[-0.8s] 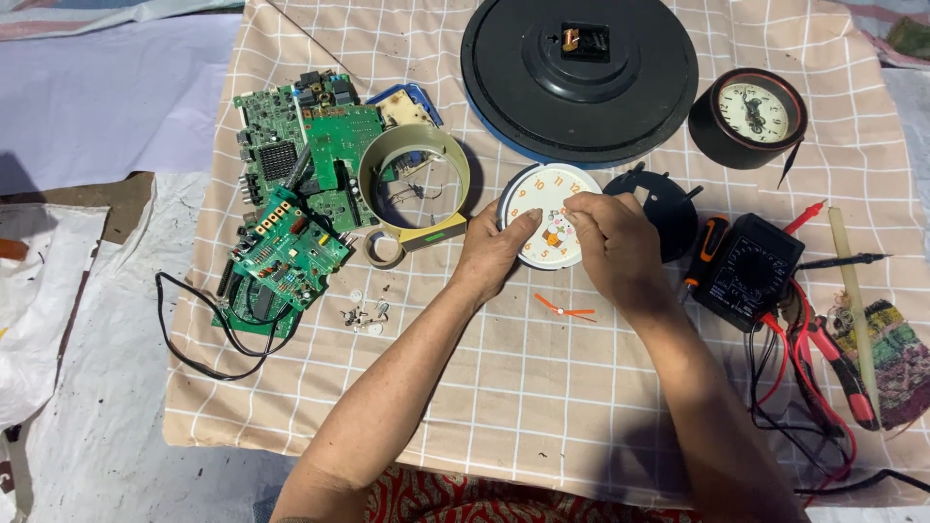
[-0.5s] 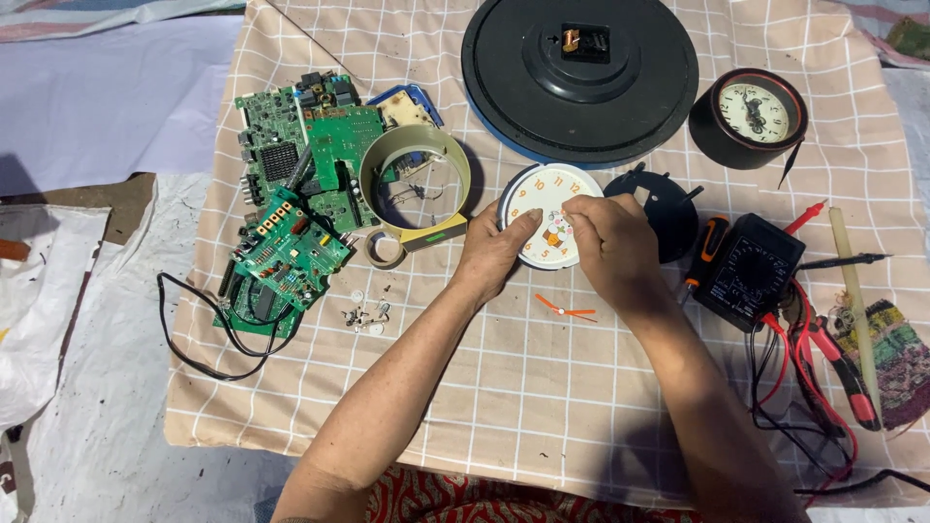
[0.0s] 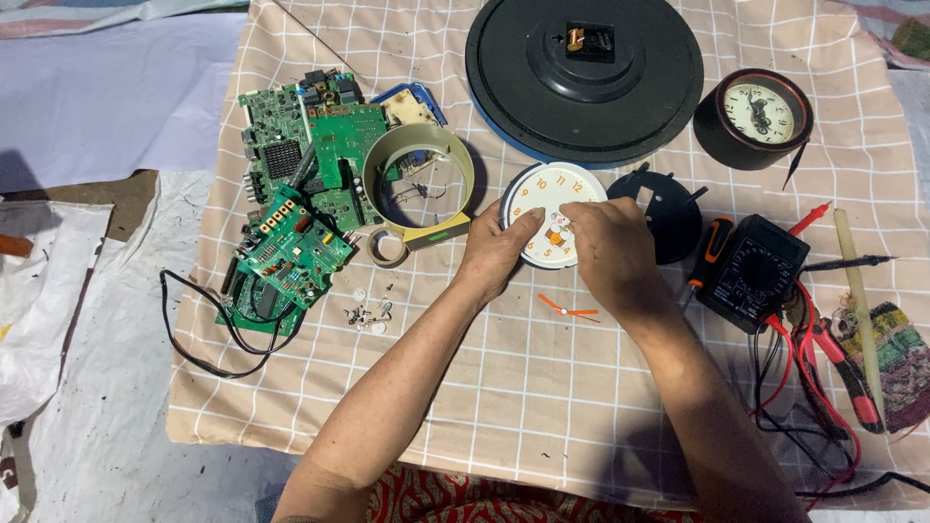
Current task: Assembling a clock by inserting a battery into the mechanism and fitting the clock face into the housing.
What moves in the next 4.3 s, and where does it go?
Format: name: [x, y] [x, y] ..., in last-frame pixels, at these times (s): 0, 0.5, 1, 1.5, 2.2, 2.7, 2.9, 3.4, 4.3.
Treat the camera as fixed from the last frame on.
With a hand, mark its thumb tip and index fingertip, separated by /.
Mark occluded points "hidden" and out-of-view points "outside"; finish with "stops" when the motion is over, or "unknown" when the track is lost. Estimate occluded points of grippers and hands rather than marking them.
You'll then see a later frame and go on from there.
white clock face with rabbit picture: [555, 215] [557, 217] [558, 217] [557, 218] [564, 224] [567, 227] [567, 230] [568, 229] [561, 224]
left hand: [548, 208]/[541, 202] [551, 209]/[544, 204] [555, 210]/[546, 204] [553, 221]/[541, 201] [557, 233]/[541, 194] [556, 237]/[539, 190] [558, 239]/[542, 191] [559, 239]/[542, 189] [551, 227]/[538, 197]
right hand: [576, 219]/[566, 214] [582, 216]/[570, 218] [580, 222]/[564, 224] [588, 219]/[565, 222] [572, 225]/[600, 168] [570, 235]/[589, 178] [568, 239]/[586, 183] [566, 237]/[586, 182] [574, 231]/[582, 167]

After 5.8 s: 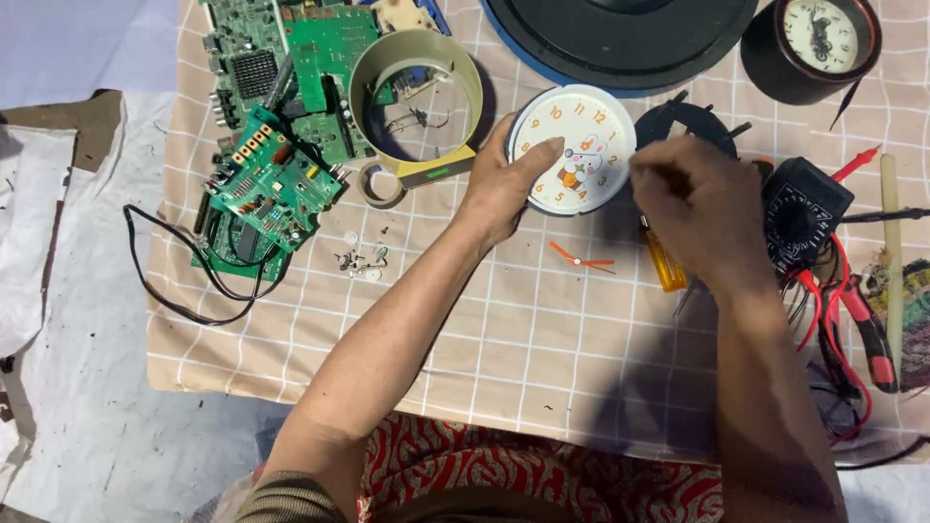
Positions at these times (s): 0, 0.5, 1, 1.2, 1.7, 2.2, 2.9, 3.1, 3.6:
right hand: [642, 172]/[633, 167] [606, 253]/[593, 248] [578, 265]/[570, 262] [579, 265]/[580, 271] [607, 253]/[599, 249] [573, 250]/[560, 244] [582, 266]/[548, 246] [573, 264]/[560, 258] [586, 262]/[560, 247]

